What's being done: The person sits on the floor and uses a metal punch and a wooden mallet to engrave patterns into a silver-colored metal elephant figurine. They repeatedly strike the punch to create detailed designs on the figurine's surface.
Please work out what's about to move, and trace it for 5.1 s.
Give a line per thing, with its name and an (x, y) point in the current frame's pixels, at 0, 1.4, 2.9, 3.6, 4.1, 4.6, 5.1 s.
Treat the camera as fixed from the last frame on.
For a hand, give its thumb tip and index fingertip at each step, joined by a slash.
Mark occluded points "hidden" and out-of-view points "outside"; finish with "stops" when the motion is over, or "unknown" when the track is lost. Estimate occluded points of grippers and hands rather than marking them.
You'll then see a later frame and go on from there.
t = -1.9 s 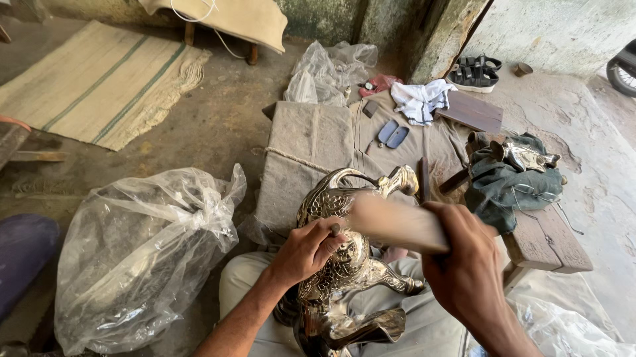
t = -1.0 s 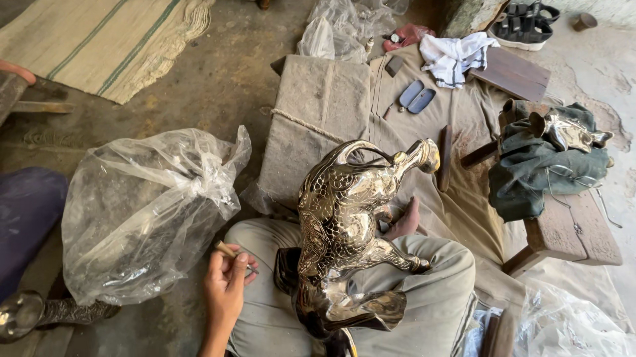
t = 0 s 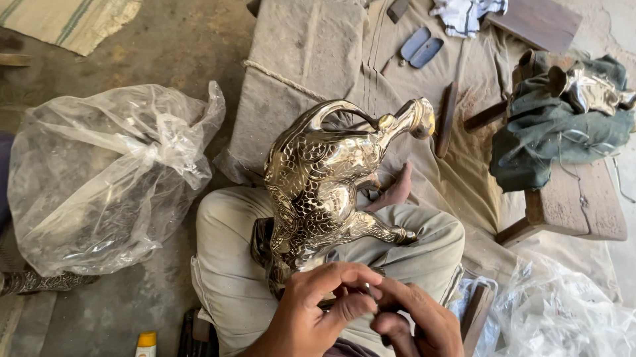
engraved silver metal animal figurine: (318, 193) (324, 202) (334, 212) (323, 203) (305, 232) (322, 236) (322, 236)
small metal punch: (372, 292) hidden (442, 292) (491, 100) hidden hidden hidden
cloth-covered low bench tied with rope: (298, 84) (302, 90) (269, 105) (269, 105) (269, 105) (276, 102) (299, 115)
left hand: (377, 302)/(375, 280) (239, 148)/(223, 136) (260, 314)/(255, 296) outside outside (232, 139)/(213, 140) (250, 128)/(258, 146)
right hand: (374, 312)/(376, 276) (352, 323)/(363, 305) (422, 296)/(420, 285) (483, 84)/(480, 129) (424, 131)/(424, 161) (361, 108)/(358, 120) (355, 124)/(357, 143)

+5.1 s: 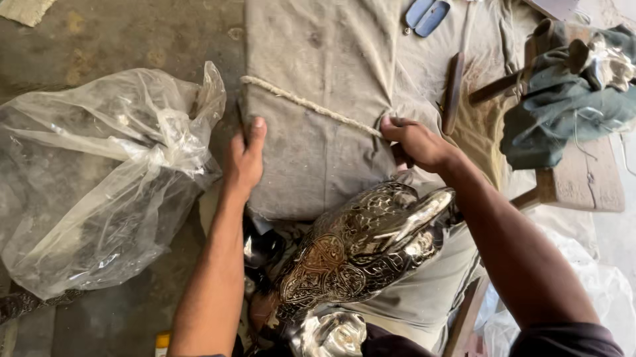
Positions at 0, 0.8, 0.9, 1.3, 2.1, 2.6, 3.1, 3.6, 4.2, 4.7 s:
small metal punch: hidden (514, 129) (561, 175) outside (278, 302) (349, 266) (399, 260) (394, 257) (389, 254) (389, 244)
flat wooden mallet: hidden hidden hidden hidden hidden (484, 321) (589, 268) (579, 275) (597, 272) (578, 254)
cloth-covered low bench tied with rope: (318, 107) (333, 113) stops
left hand: (260, 124)/(265, 138) (267, 119)/(255, 113) (272, 128)/(259, 112) outside (281, 307)/(273, 278) (375, 280)/(357, 251) (433, 269)/(409, 246) (414, 250)/(396, 236) (419, 262)/(404, 254) (411, 260)/(398, 248)
right hand: (384, 123)/(384, 144) (500, 115)/(484, 111) (567, 198)/(540, 188) outside/(454, 356) (414, 310)/(428, 293) (467, 330)/(488, 329) (541, 300)/(576, 266) (606, 268)/(595, 233) (628, 291)/(621, 236) (578, 261)/(568, 220)

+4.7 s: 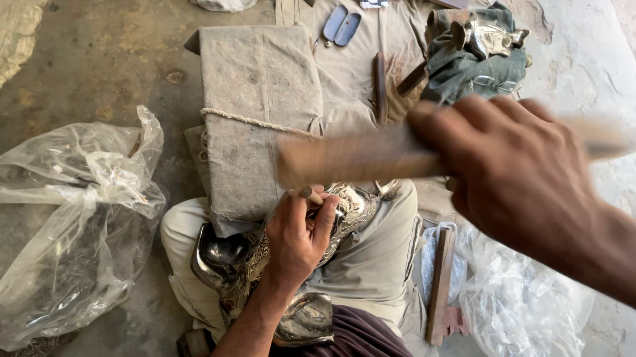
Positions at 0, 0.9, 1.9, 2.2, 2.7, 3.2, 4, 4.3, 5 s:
small metal punch: (312, 195) (314, 195) (316, 197) (333, 190) (367, 177) (377, 177) stops
flat wooden mallet: (437, 149) (417, 110) (418, 149) (448, 188) (457, 204) (473, 175) (488, 166) (470, 172) (472, 170)
left hand: (333, 203)/(321, 198) (333, 200)/(322, 194) (333, 206)/(322, 192) (334, 204)/(327, 196) (379, 198)/(373, 170) (380, 200)/(383, 170) (380, 201)/(386, 171) (379, 202)/(385, 172) (378, 203)/(381, 177)
right hand: (439, 154)/(421, 125) (441, 140)/(441, 81) (446, 149)/(425, 116) (477, 199)/(455, 165) (460, 207)/(454, 184) (485, 185)/(485, 163) (461, 203)/(468, 181) (465, 191)/(473, 165) (464, 191)/(461, 176)

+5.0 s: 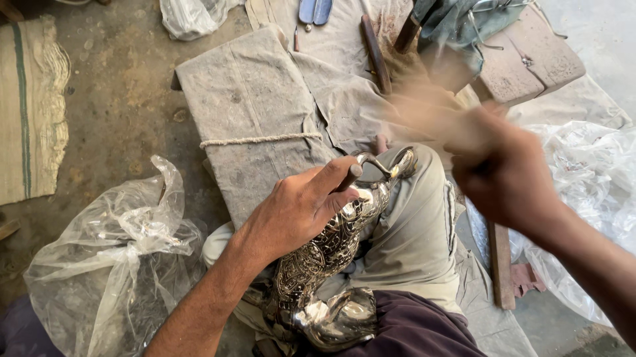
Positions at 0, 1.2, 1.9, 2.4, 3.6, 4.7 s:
small metal punch: (351, 177) (349, 188) (349, 190) (349, 191) (342, 198) (348, 205)
flat wooden mallet: (462, 129) (456, 161) (463, 166) (470, 136) (471, 139) (484, 147)
left hand: (357, 199)/(355, 170) (355, 206)/(358, 170) (355, 207)/(361, 173) (353, 210)/(359, 169) (345, 217)/(350, 185) (352, 225)/(359, 189)
right hand: (461, 154)/(451, 139) (468, 171)/(462, 141) (466, 160)/(461, 143) (454, 174)/(454, 139) (450, 169)/(459, 147) (473, 153)/(480, 132)

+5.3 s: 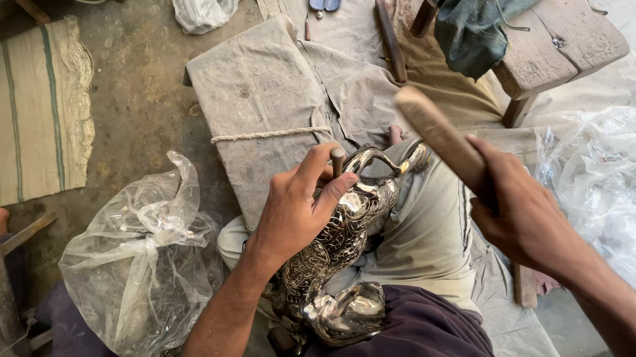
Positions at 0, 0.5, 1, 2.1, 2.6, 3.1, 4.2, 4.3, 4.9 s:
small metal punch: (337, 164) (344, 167) (343, 168) (357, 166) (338, 179) (335, 183) (340, 182) (341, 187) (340, 170)
flat wooden mallet: (462, 159) (462, 108) (470, 104) (472, 163) (469, 110) (467, 142) (467, 149) (476, 159) (470, 161)
left hand: (350, 178)/(341, 155) (357, 182)/(350, 158) (356, 182)/(350, 156) (362, 176)/(352, 164) (353, 189)/(342, 164) (349, 193)/(338, 166) (352, 197)/(347, 166) (352, 197)/(346, 168) (360, 190)/(351, 167)
right hand: (482, 204)/(477, 147) (496, 165)/(487, 102) (493, 151)/(499, 94) (497, 175)/(477, 134) (471, 167)/(475, 124) (495, 148)/(472, 101) (495, 160)/(481, 109) (491, 165)/(467, 130) (488, 175)/(481, 143)

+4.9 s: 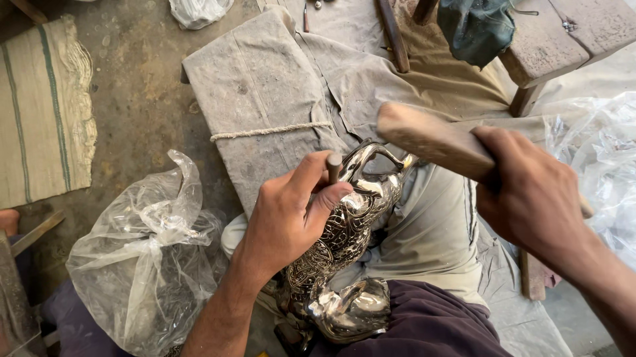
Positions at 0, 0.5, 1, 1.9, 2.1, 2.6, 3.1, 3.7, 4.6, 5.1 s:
small metal punch: (334, 170) (354, 184) (356, 186) (363, 185) (385, 193) (305, 163) (369, 180) (376, 185) (310, 175) (280, 238)
flat wooden mallet: (472, 157) (457, 148) (490, 133) (534, 129) (534, 164) (494, 224) (467, 176) (480, 183) (481, 212) (451, 156)
left hand: (355, 190)/(345, 166) (361, 208)/(358, 181) (360, 208)/(360, 177) (364, 208)/(365, 185) (360, 203)/(382, 188) (328, 187)/(316, 164) (367, 215)/(365, 177) (367, 214)/(369, 181) (326, 194)/(316, 172) (302, 225)/(286, 217)
right hand: (491, 171)/(484, 138) (470, 169)/(462, 130) (465, 171)/(481, 132) (480, 194)/(486, 164) (478, 192)/(485, 169) (489, 247)/(500, 209) (475, 201)/(478, 156) (497, 203)/(501, 164) (480, 237)/(485, 192) (483, 175)/(465, 121)

